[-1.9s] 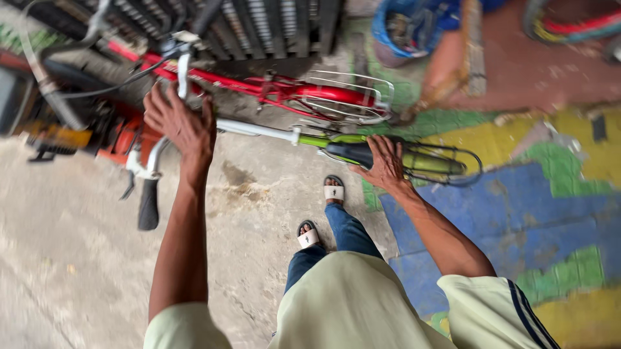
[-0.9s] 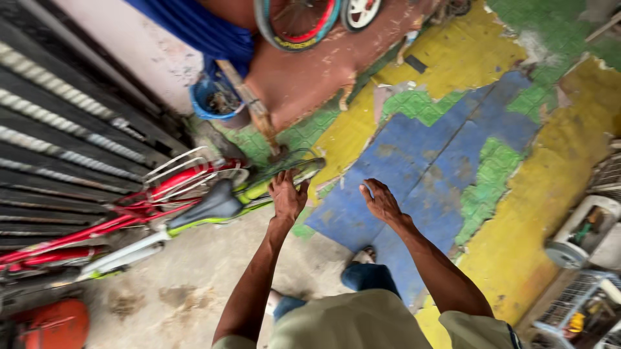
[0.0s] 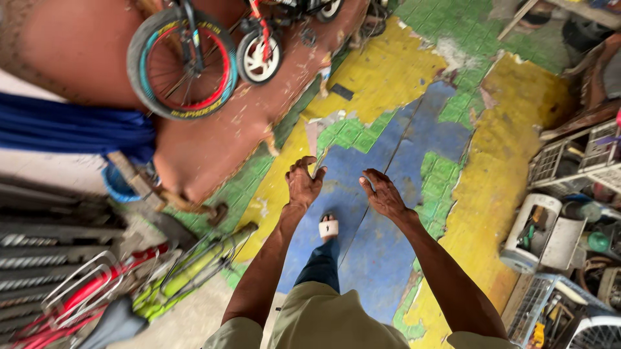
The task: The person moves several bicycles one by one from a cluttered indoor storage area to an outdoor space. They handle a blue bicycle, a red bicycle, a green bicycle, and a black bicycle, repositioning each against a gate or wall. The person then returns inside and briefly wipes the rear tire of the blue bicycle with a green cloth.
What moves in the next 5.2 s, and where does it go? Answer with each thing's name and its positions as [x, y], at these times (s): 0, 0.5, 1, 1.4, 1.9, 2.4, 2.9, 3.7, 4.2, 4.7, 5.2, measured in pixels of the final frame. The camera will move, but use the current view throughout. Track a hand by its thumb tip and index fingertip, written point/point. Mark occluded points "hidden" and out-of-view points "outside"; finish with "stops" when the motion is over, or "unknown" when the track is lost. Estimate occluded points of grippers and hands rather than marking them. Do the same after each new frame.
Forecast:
small red child's bicycle with black saddle: [279, 17] [279, 17] [279, 17] [279, 17] [279, 17] [279, 17] [273, 42] [284, 52] [291, 64] [297, 66] [309, 101]
left hand: [325, 170]/[314, 160] [333, 75]/[323, 67] [334, 2]/outside outside outside outside outside outside outside outside/[318, 4] [318, 44]/[317, 51]
right hand: [359, 177]/[363, 169] [369, 89]/[370, 87] [375, 23]/[372, 22] outside outside outside outside outside outside [349, 7]/[332, 4] [352, 44]/[333, 43]

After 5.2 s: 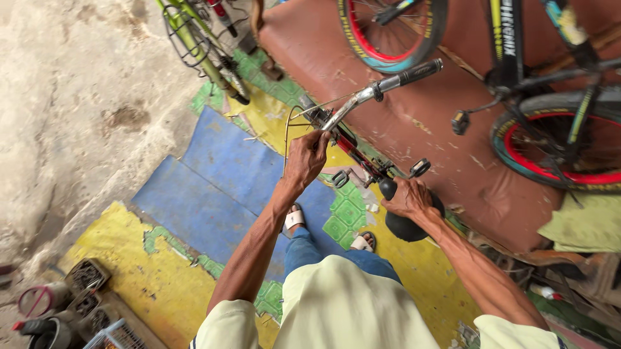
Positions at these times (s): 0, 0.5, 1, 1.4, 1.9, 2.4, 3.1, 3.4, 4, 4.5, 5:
small red child's bicycle with black saddle: [363, 161] [317, 155] [309, 150] [299, 137] [294, 124] [295, 111] [298, 94] [316, 101] stops
black bicycle with yellow saddle and red rims: [509, 63] [509, 63] [509, 63] [509, 63] [509, 63] [509, 63] [509, 63] [509, 63] [509, 63] [509, 63] [497, 50]
left hand: [327, 134]/[327, 135] [282, 120]/[283, 126] [276, 116]/[278, 120] [274, 106]/[275, 113] [273, 85]/[274, 93] [278, 73]/[277, 82] [288, 73]/[286, 51] [305, 67]/[299, 40] [443, 12]/outside outside outside
right hand: [385, 201]/[396, 180] [337, 193]/[350, 174] [327, 182]/[339, 164] [312, 163]/[324, 150] [304, 144]/[315, 132] [304, 131]/[317, 118] [322, 107]/[338, 91] [355, 107]/[376, 95] [472, 67]/[511, 51] [560, 44]/[604, 14] [539, 55]/[574, 26]

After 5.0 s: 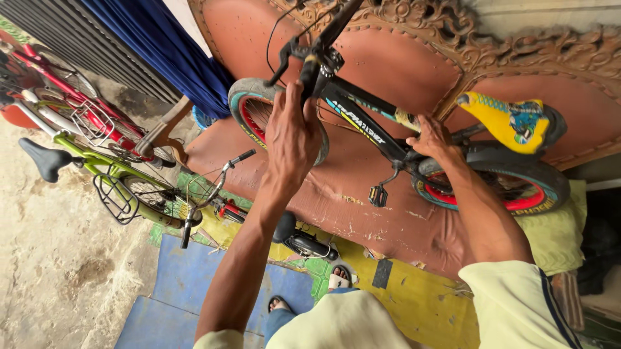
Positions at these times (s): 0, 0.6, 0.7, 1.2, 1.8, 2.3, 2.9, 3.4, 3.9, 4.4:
black bicycle with yellow saddle and red rims: [380, 131] [366, 149] [367, 153] [362, 183] [361, 175] [392, 244] outside outside [312, 334] [277, 318]
left hand: [313, 101]/[302, 87] [275, 197]/[261, 186] [271, 216]/[263, 205] [273, 282]/[266, 289] [222, 282]/[220, 275] outside outside outside outside outside
right hand: [404, 138]/[419, 109] [387, 163]/[392, 148] [387, 170]/[395, 160] [377, 205]/[386, 199] [376, 212]/[395, 211] [401, 298]/[427, 296] outside outside outside outside

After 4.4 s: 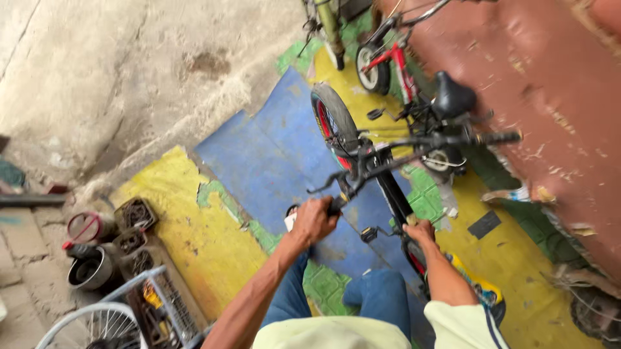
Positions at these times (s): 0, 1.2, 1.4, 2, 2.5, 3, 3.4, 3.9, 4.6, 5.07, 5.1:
black bicycle with yellow saddle and red rims: [393, 194] [359, 182] [348, 167] [315, 126] [291, 90] [263, 48] [240, 19] outside outside outside outside
left hand: [337, 210]/[329, 208] [284, 184]/[281, 185] [275, 167]/[272, 168] [241, 119]/[240, 121] [214, 77]/[214, 78] [182, 21]/[181, 25] outside outside outside outside outside
right hand: [393, 220]/[410, 216] [333, 133]/[326, 117] [321, 118]/[317, 103] [286, 72]/[282, 58] [259, 29]/[257, 17] outside outside outside outside outside outside

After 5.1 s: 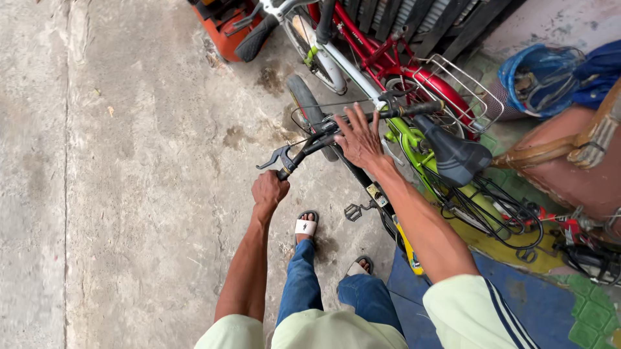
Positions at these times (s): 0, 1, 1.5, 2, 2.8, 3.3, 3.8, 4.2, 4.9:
black bicycle with yellow saddle and red rims: [367, 182] [360, 166] [362, 149] [366, 144] [359, 151] stops
left hand: [282, 179]/[279, 180] [276, 151]/[273, 149] [280, 136]/[276, 137] [299, 123]/[290, 119] [483, 198]/[464, 190] outside outside outside outside
right hand: [334, 135]/[335, 112] [443, 216]/[436, 220] [446, 186]/[440, 191] [461, 186]/[460, 195] [532, 221]/[537, 216] outside outside outside outside

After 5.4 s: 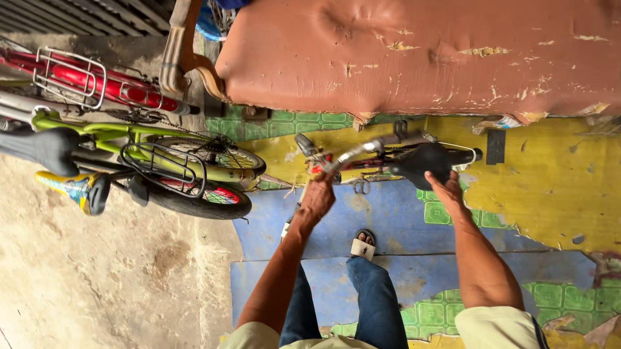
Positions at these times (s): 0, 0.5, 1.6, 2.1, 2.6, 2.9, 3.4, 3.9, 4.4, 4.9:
small red child's bicycle with black saddle: [369, 162] [375, 173] [338, 218] [361, 216] [356, 215] [355, 212] [359, 212] [357, 214] [303, 240] [247, 272]
left hand: [326, 185]/[341, 162] [342, 207]/[347, 196] [294, 255]/[293, 245] [317, 243]/[321, 234] [312, 247]/[314, 237] [312, 243]/[313, 238] [317, 244]/[314, 232] [311, 245]/[304, 240] [246, 299]/[245, 295] [181, 347]/[174, 341]
right hand: [421, 167]/[448, 161] [432, 175]/[453, 170] [364, 215]/[393, 205] [315, 233]/[317, 230] [310, 231]/[313, 228] [302, 231]/[306, 228] [302, 236]/[308, 234] [298, 240]/[301, 240] [233, 295]/[237, 292] [195, 317]/[199, 300]

